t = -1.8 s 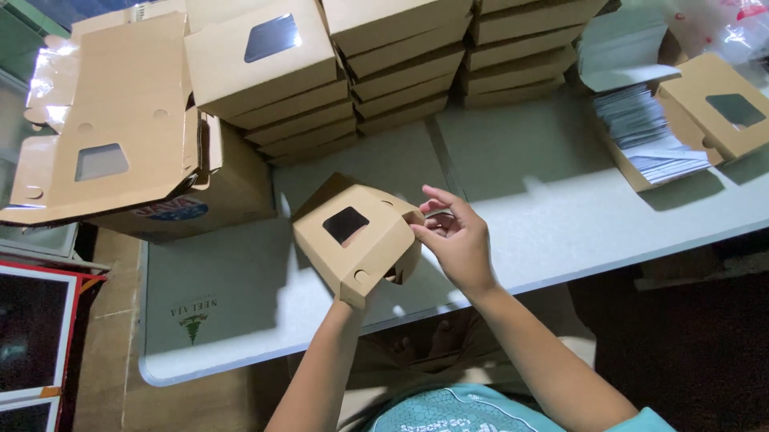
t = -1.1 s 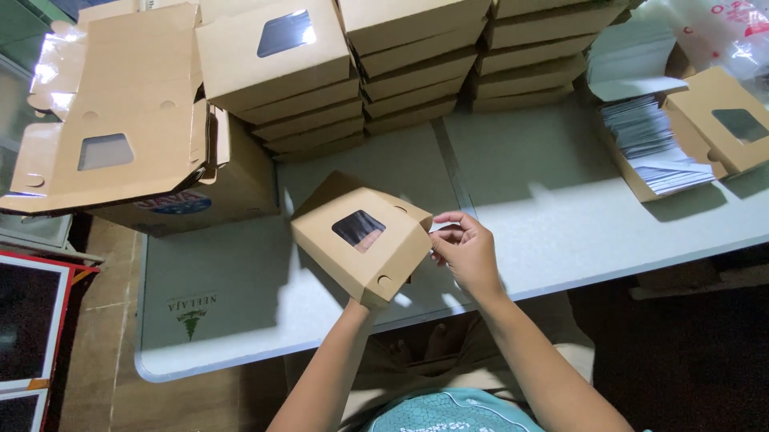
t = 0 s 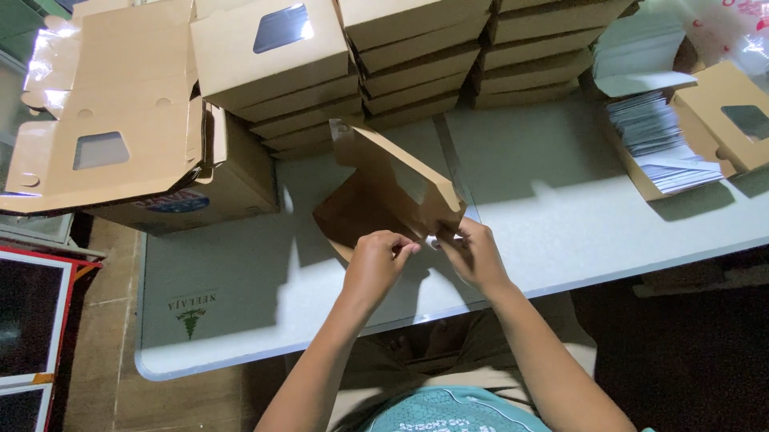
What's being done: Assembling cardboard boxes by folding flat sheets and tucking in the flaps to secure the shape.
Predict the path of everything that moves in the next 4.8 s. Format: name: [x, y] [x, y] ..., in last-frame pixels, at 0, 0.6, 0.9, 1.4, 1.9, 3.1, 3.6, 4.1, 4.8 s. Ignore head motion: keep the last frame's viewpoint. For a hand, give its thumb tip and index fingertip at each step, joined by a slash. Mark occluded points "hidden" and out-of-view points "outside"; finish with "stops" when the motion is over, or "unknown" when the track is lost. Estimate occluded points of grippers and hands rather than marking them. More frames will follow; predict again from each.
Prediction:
brown cardboard box with window lid: [387, 198] [389, 197] [390, 197] [386, 208] [387, 225] [386, 228] [395, 220] [386, 223] [377, 226]
left hand: [412, 247]/[412, 247] [413, 252]/[412, 251] [415, 251]/[415, 250] [426, 268]/[414, 263] [329, 234]/[296, 182] [471, 214]/[454, 224] [439, 223]/[443, 226] [440, 227]/[442, 225] [438, 228]/[434, 229]
right hand: [433, 231]/[434, 238] [438, 230]/[442, 251] [442, 234]/[439, 240] [445, 230]/[437, 211] [474, 219]/[468, 192] [466, 210]/[466, 208] [468, 217]/[464, 213] [458, 224]/[457, 218] [452, 221]/[448, 218]

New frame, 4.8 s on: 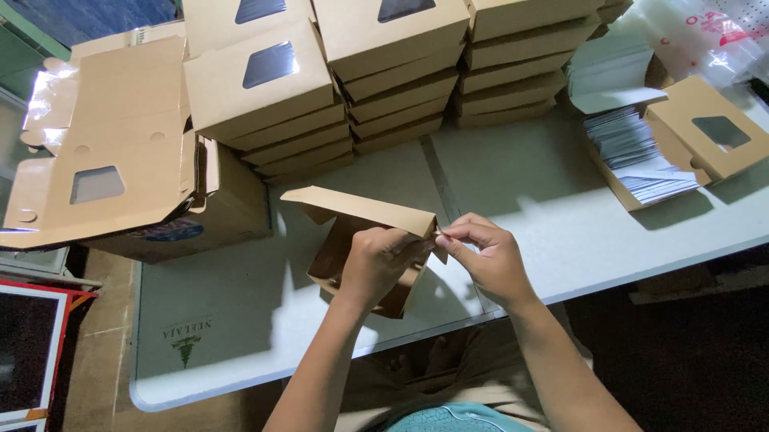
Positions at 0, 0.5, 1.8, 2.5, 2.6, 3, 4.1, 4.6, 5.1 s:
brown cardboard box with window lid: [367, 246] [364, 255] [368, 255] [364, 254] [364, 255] [363, 255] [371, 239] [374, 253] [408, 240]
left hand: [426, 245]/[422, 246] [428, 246]/[430, 244] [422, 251]/[428, 247] [427, 244]/[428, 243] [426, 246]/[427, 250] [429, 241]/[429, 252] [436, 248]/[434, 244] [433, 259]/[427, 280] [345, 237]/[319, 213]
right hand: [439, 238]/[435, 235] [439, 235]/[431, 236] [440, 243]/[444, 240] [441, 234]/[443, 226] [439, 235]/[442, 228] [441, 236]/[436, 231] [431, 239]/[443, 213] [451, 246]/[458, 203] [470, 203]/[471, 167]

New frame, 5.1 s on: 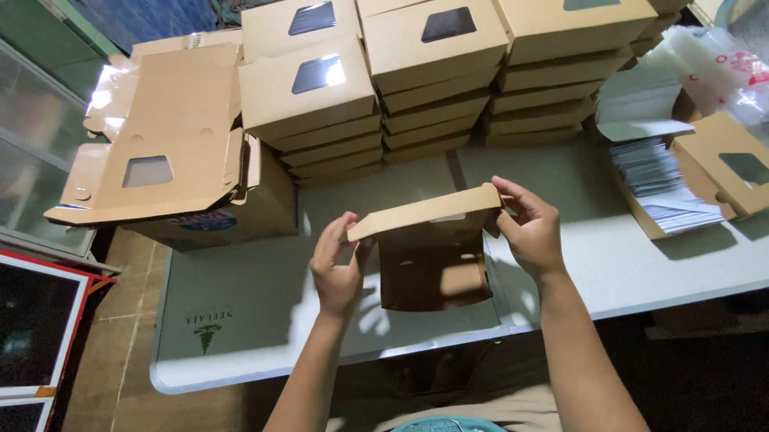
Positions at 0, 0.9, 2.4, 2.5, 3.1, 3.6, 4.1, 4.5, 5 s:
brown cardboard box with window lid: [430, 246] [438, 240] [434, 237] [434, 237] [439, 237] [442, 236] [442, 244] [433, 239] [433, 234]
left hand: [370, 238]/[348, 214] [364, 234]/[369, 230] [379, 243]/[377, 237] [382, 245]/[380, 239] [393, 247]/[392, 241] [400, 251]/[375, 218] [397, 256]/[397, 223] [382, 254]/[387, 219] [390, 269]/[375, 217]
right hand: [492, 216]/[496, 181] [383, 242]/[385, 248] [385, 241]/[388, 248] [392, 244]/[393, 246] [411, 257]/[397, 245] [425, 256]/[420, 260] [403, 246]/[398, 240] [401, 255]/[388, 245] [381, 247]/[384, 245]

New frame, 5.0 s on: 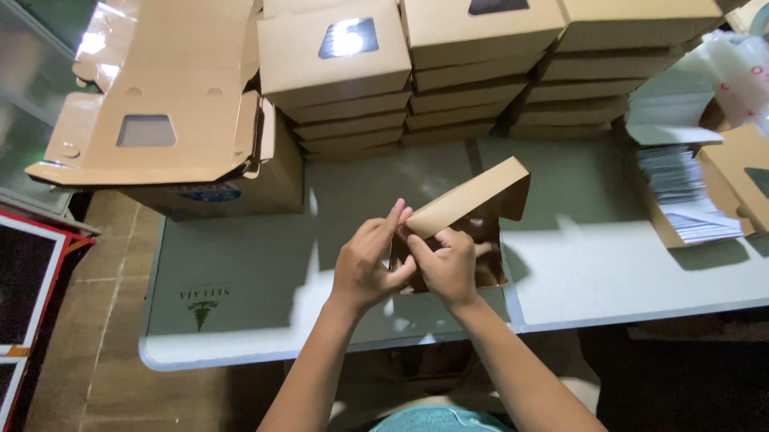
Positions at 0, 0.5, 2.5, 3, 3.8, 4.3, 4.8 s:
brown cardboard box with window lid: [459, 226] [461, 230] hidden hidden [424, 237] [429, 229] [441, 227]
white folded paper napkin: hidden hidden hidden hidden [679, 157] [473, 268] [424, 257]
left hand: [409, 258]/[400, 202] [403, 268]/[384, 204] unknown
right hand: [400, 235]/[404, 232] [400, 230]/[399, 237] [737, 191]/[735, 181] [673, 147]/[670, 130] [709, 140]/[712, 128] [483, 247]/[473, 251] [424, 239]/[419, 233]

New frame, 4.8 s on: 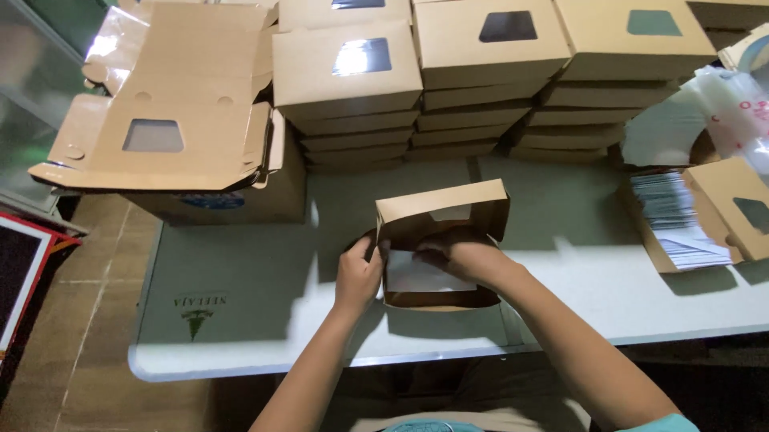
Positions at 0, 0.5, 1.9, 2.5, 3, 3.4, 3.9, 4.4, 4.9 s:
brown cardboard box with window lid: [441, 244] [437, 239] [435, 240] [415, 246] [417, 243] [425, 242] [430, 236] [437, 244] [441, 272]
small white paper-wrapped stick: hidden hidden hidden hidden hidden [456, 273] [427, 270] [450, 267] hidden
left hand: [381, 244]/[386, 245] [393, 232]/[387, 246] [375, 225]/[373, 263] [372, 225]/[365, 246] [369, 228]/[366, 242] [376, 226]/[372, 232] [377, 224]/[373, 236] [382, 225]/[381, 232] [374, 270]/[380, 241]
right hand: [424, 255]/[419, 249] [430, 295]/[450, 302] [505, 272]/[503, 275] [682, 247]/[691, 237] [708, 231]/[704, 224] [479, 278]/[473, 275] [438, 286]/[441, 290] [499, 224]/[495, 209] [494, 257]/[489, 237]

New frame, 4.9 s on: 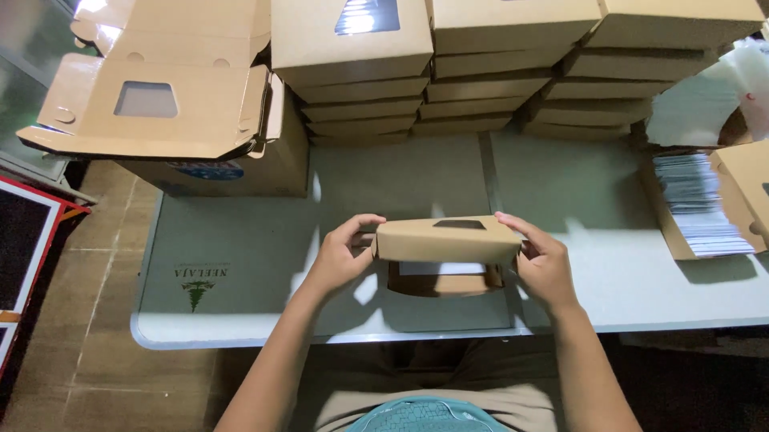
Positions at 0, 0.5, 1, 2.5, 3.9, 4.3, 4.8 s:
brown cardboard box with window lid: [447, 252] [442, 260] [440, 259] [446, 230] [457, 222] stops
left hand: [378, 248]/[384, 219] [388, 297]/[391, 231] [389, 296]/[389, 233] [466, 298]/[466, 245] [452, 284]/[450, 278] [447, 284]/[437, 267] [450, 287]/[449, 251]
right hand: [503, 239]/[500, 218] [483, 279]/[495, 234] [479, 288]/[496, 235] [478, 285]/[484, 247] [461, 286]/[484, 250] [464, 293]/[480, 253] [458, 284]/[479, 254]

